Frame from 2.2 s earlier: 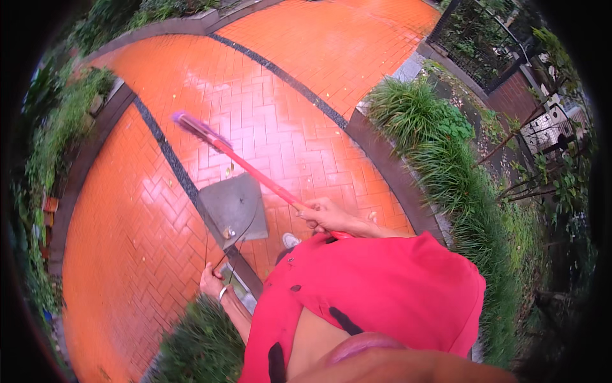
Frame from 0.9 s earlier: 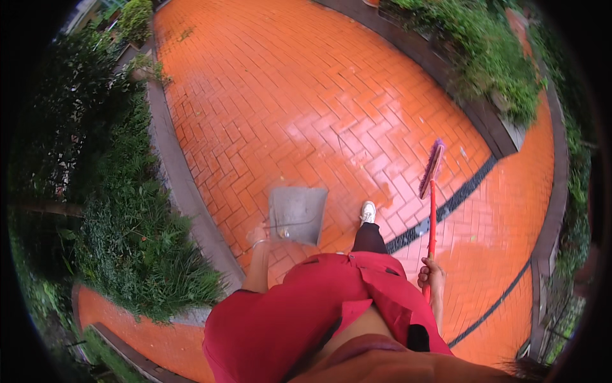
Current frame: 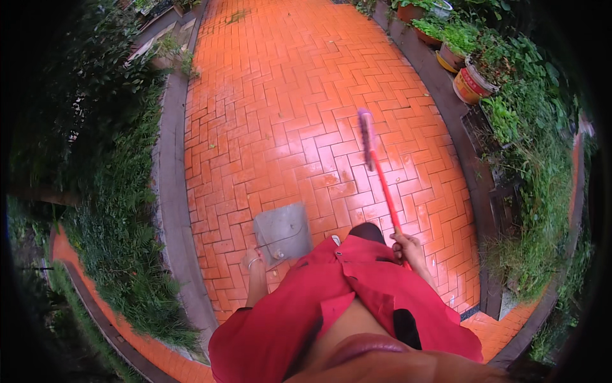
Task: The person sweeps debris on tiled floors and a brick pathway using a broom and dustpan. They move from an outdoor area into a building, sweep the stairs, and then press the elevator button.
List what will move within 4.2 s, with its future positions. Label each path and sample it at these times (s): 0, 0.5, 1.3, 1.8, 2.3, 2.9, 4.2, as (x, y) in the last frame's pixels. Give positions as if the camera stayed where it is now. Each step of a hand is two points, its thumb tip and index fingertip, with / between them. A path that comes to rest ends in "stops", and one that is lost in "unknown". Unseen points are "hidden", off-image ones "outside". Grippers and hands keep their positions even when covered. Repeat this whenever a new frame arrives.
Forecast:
red-handled broom with purple bristles: (382, 178) (307, 54) outside outside outside outside outside
gray metal dustpan with wire handle: (283, 233) (285, 128) (275, 40) (266, 12) outside outside outside
left hand: (253, 247)/(254, 250) (255, 142)/(256, 143) (252, 45)/(253, 45) (249, 16)/(250, 15) outside outside outside
right hand: (395, 236)/(393, 239) (343, 86)/(343, 89) outside outside outside outside outside

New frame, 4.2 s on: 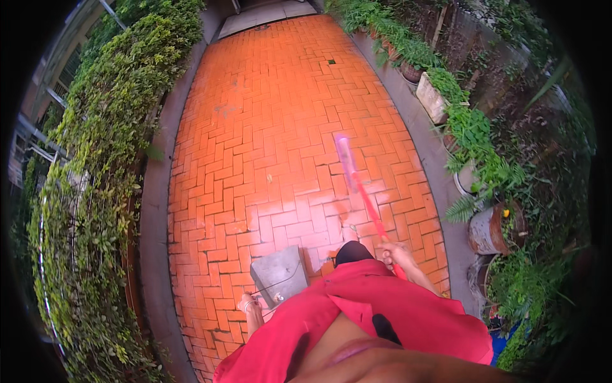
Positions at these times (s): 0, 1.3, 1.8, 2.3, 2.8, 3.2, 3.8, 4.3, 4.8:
red-handled broom with purple bristles: (364, 195) (285, 32) (252, 23) (279, 3) (247, 1) outside (237, 1) (227, 9) (235, 7)
gray metal dustpan with wire handle: (279, 274) (249, 85) (246, 52) (249, 37) (244, 26) (238, 22) (230, 22) stops
left hand: (249, 293)/(249, 296) (228, 93)/(228, 93) (230, 56)/(230, 55) (233, 40)/(233, 40) (231, 29)/(231, 28) (229, 25)/(229, 24) (225, 22)/(226, 22) (223, 23)/(224, 23) (226, 18)/(226, 19)
right hand: (382, 245)/(383, 249) (289, 39)/(290, 40) (264, 26)/(265, 28) (280, 6)/(280, 6) (255, 1)/(256, 2) outside outside (232, 7)/(233, 7) (239, 5)/(240, 5)

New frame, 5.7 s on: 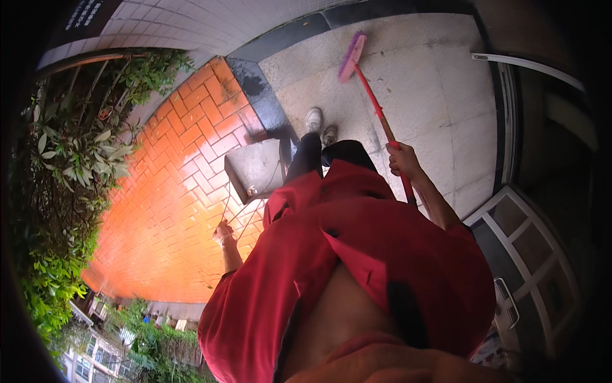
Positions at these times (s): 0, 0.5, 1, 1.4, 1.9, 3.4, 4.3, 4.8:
red-handled broom with purple bristles: (377, 107) (334, 56) (382, 56) (401, 76) (399, 54) (452, 134) (491, 111) (500, 134)
gray metal dustpan with wire handle: (255, 169) (257, 136) (269, 108) (287, 102) (304, 96) (355, 66) (419, 36) (473, 58)
left hand: (224, 220)/(225, 221) (219, 206)/(221, 205) (216, 170)/(218, 167) (223, 155)/(226, 155) (238, 135)/(240, 136) (294, 60)/(292, 64) (384, 9)/(381, 13) (461, 23)/(456, 23)
right hand: (388, 149)/(390, 151) (344, 62)/(347, 67) (392, 81)/(388, 83) (413, 109)/(414, 113) (402, 74)/(407, 82) (453, 167)/(448, 164) (489, 133)/(486, 131) (492, 137)/(491, 135)

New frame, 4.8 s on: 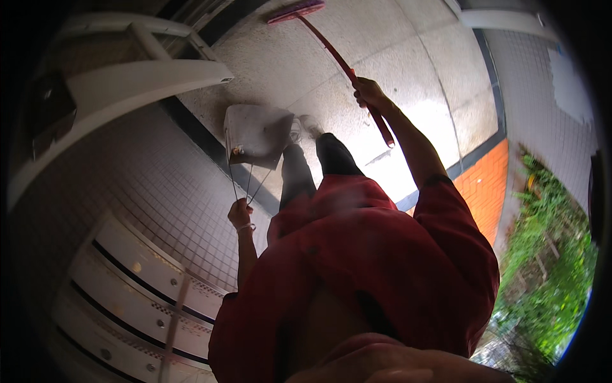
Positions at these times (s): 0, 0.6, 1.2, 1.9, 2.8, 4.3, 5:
red-handled broom with purple bristles: (341, 62) (416, 147) (396, 165) (385, 154) (381, 183) (409, 228) (367, 218)
gray metal dustpan with wire handle: (256, 135) (307, 110) (355, 84) (375, 87) (372, 86) (366, 88) (366, 82)
left hand: (243, 200)/(247, 203) (260, 127)/(258, 131) (318, 91)/(315, 80) (360, 89)/(356, 79) (356, 83)/(353, 73) (342, 72)/(344, 62) (341, 63)/(343, 54)
right hand: (356, 88)/(354, 91) (402, 187)/(398, 187) (376, 211)/(372, 212) (352, 191)/(352, 192) (348, 205)/(345, 205) (386, 219)/(387, 220) (350, 229)/(352, 237)

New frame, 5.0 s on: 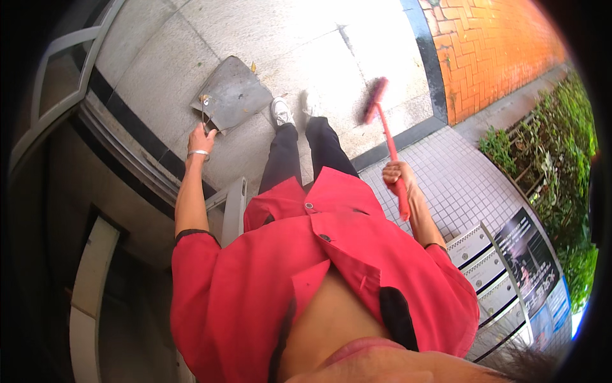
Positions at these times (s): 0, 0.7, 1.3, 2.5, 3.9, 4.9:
red-handled broom with purple bristles: (387, 134) (292, 103) (279, 98) (208, 148) (73, 109) (47, 213)
gray metal dustpan with wire handle: (232, 93) (223, 98) (216, 107) (216, 141) (196, 161) (128, 215)
left hand: (215, 131)/(205, 126) (218, 124)/(209, 124) (217, 141)/(207, 140) (216, 163)/(221, 169) (227, 178)/(228, 178) (148, 234)/(152, 234)
right hand: (388, 163)/(397, 168) (349, 178)/(350, 177) (356, 185)/(357, 181) (296, 148)/(299, 149) (88, 93)/(84, 89) (43, 202)/(40, 199)

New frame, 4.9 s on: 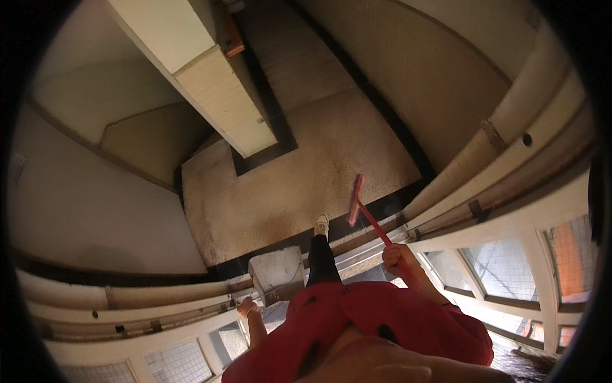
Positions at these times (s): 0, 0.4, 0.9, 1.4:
red-handled broom with purple bristles: (373, 222) (385, 177) (368, 122) (352, 68)
gray metal dustpan with wire handle: (277, 274) (283, 190) (297, 96) (297, 66)
left hand: (251, 298)/(249, 300) (257, 211)/(256, 213) (267, 107)/(268, 111) (276, 72)/(274, 78)
right hand: (390, 244)/(398, 249) (400, 180)/(401, 182) (371, 122)/(372, 122) (362, 62)/(363, 61)

